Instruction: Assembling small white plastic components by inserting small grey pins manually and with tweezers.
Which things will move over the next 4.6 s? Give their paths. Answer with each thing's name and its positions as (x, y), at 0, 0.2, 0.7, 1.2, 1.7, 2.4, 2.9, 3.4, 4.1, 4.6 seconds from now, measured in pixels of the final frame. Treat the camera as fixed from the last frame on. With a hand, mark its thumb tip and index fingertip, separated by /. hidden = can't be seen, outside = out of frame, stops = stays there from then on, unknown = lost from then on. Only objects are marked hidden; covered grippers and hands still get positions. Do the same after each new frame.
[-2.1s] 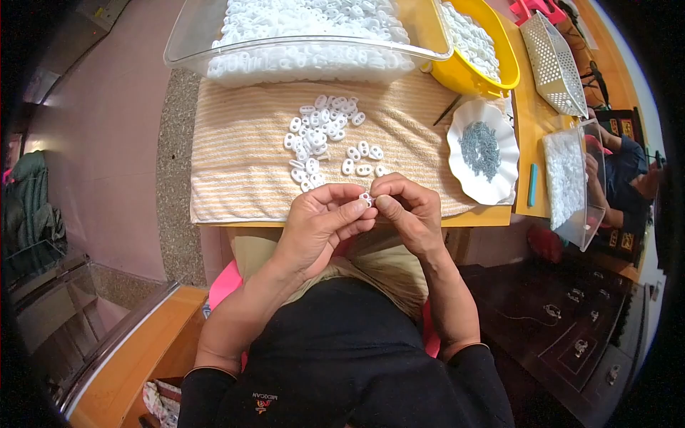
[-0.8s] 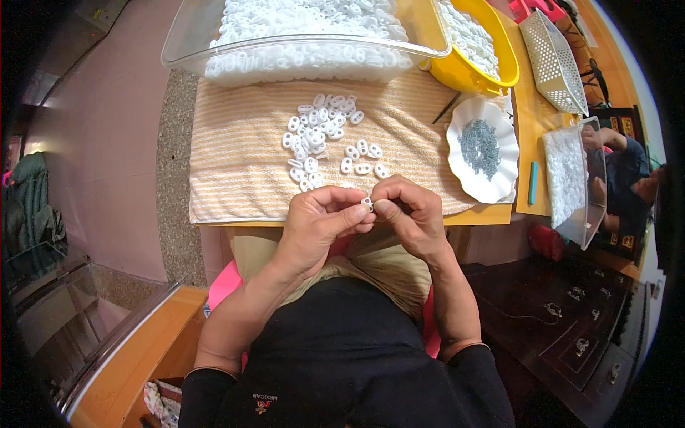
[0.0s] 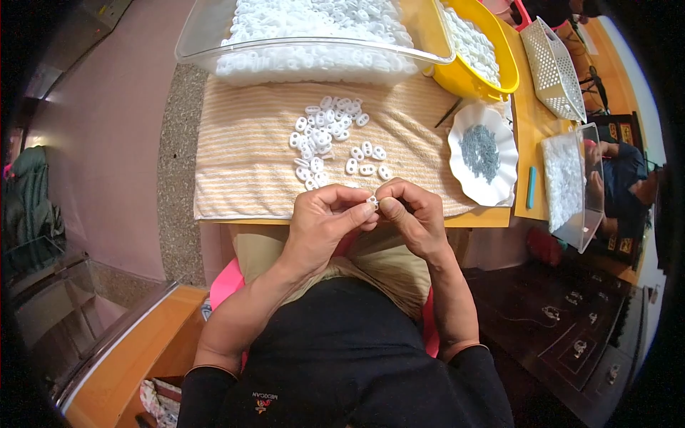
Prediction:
small white plastic insert: (372, 201) (373, 202) (372, 205) (374, 204) (371, 201) (349, 179) (353, 181) (356, 184) (359, 185) (360, 190)
white oval two-hole plastic shell: (367, 169) (367, 169) (367, 169) (367, 169) (367, 169) hidden hidden (367, 190) (376, 185) (368, 189)
left hand: (369, 207)/(370, 196) (369, 207)/(371, 197) (372, 209)/(374, 201) (371, 209)/(376, 200) (369, 206)/(372, 196) (345, 184)/(346, 174) (344, 185)/(346, 172) (350, 188)/(352, 176) (351, 189)/(354, 178) (357, 194)/(360, 181)
right hand: (383, 200)/(379, 204) (383, 200)/(382, 205) (382, 203)/(382, 205) (386, 205)/(383, 206) (385, 200)/(381, 198) (380, 182)/(377, 170) (366, 197)/(368, 186) (370, 197)/(367, 182) (380, 190)/(376, 172) (377, 195)/(370, 185)

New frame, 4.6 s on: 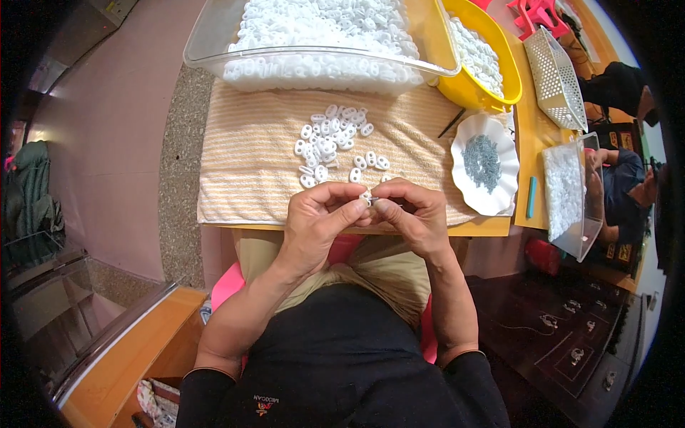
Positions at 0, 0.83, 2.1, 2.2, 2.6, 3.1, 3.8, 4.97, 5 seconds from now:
small white plastic insert: (364, 199) (365, 198) hidden hidden hidden hidden (370, 204) (373, 211) (374, 211)
white oval two-hole plastic shell: (371, 198) (378, 199) (384, 197) (384, 197) (384, 198) (383, 200) (378, 204) (380, 214) (381, 214)
right hand: (380, 204)/(374, 193) (379, 206)/(373, 191) (384, 208)/(379, 186) (385, 209)/(379, 186) (385, 210)/(379, 188) (382, 212)/(378, 190) (379, 215)/(374, 195) (380, 227)/(377, 201) (381, 228)/(378, 202)

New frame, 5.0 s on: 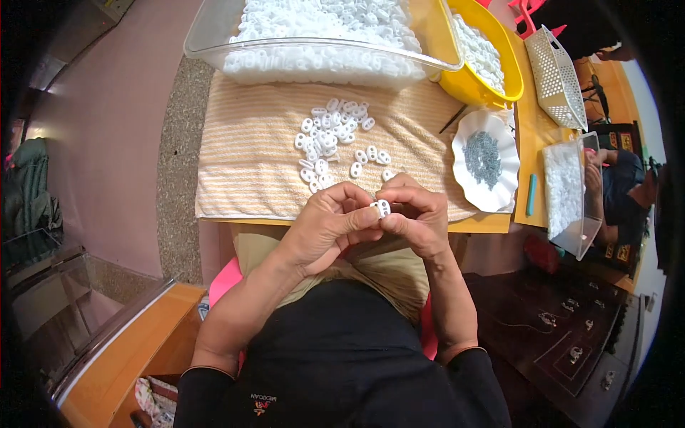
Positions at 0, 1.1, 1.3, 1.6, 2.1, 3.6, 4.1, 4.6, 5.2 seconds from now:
white oval two-hole plastic shell: (382, 209) (379, 219) (379, 222) (386, 223) (507, 92) hidden hidden hidden hidden
left hand: (371, 209)/(367, 206) (374, 218)/(368, 217) (372, 224)/(366, 221) (376, 224)/(369, 221) (366, 200)/(365, 204) (288, 147)/(287, 151) (297, 150)/(292, 153) (297, 149)/(296, 152) (302, 153)/(297, 157)
right hand: (382, 223)/(378, 197) (379, 239)/(374, 208) (376, 242)/(373, 212) (382, 240)/(380, 218) (500, 99)/(501, 95) (349, 175)/(346, 166) (341, 169)/(342, 166) (362, 176)/(356, 161) (406, 148)/(406, 144)

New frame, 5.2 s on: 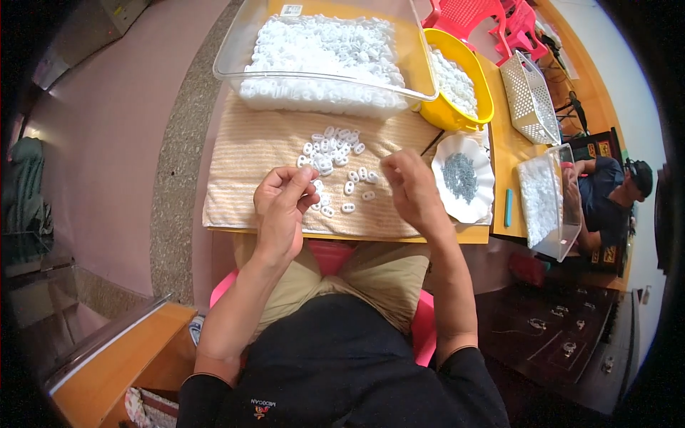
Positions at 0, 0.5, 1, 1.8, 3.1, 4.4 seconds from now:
left hand: (306, 170)/(301, 174) (299, 166)/(298, 169) (297, 164)/(295, 167) (300, 167)/(295, 168) (336, 190)/(342, 189) (352, 212)/(353, 199)
right hand: (393, 169)/(392, 165) (380, 162)/(380, 152) (341, 190)/(329, 176) (339, 186)/(333, 179) (353, 194)/(344, 186) (445, 213)/(459, 197)

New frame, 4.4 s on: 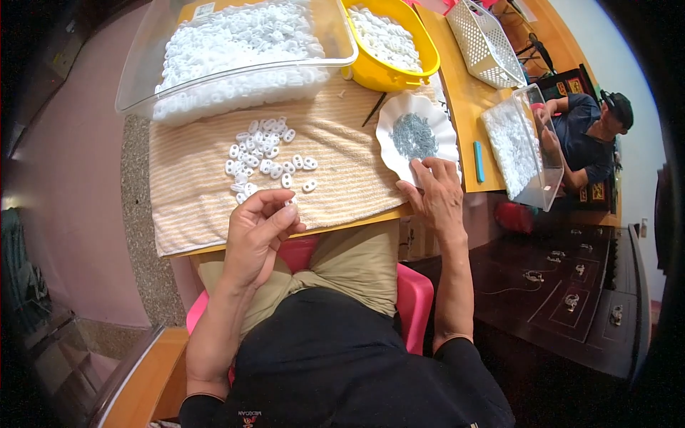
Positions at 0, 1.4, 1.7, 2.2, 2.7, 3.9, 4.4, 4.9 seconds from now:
small white plastic insert: (290, 202) (292, 201) (291, 201) (296, 203) (305, 208) (301, 202) stops
left hand: (290, 209)/(290, 194) (292, 208)/(293, 194) (292, 207)/(293, 195) (296, 207)/(297, 196) (302, 210)/(304, 199) (294, 206)/(299, 194) stops
right hand: (405, 183)/(417, 162) (344, 172)/(337, 159) (343, 173)/(338, 169) (355, 179)/(342, 163) (314, 198)/(313, 197) (315, 198)/(307, 197) stops

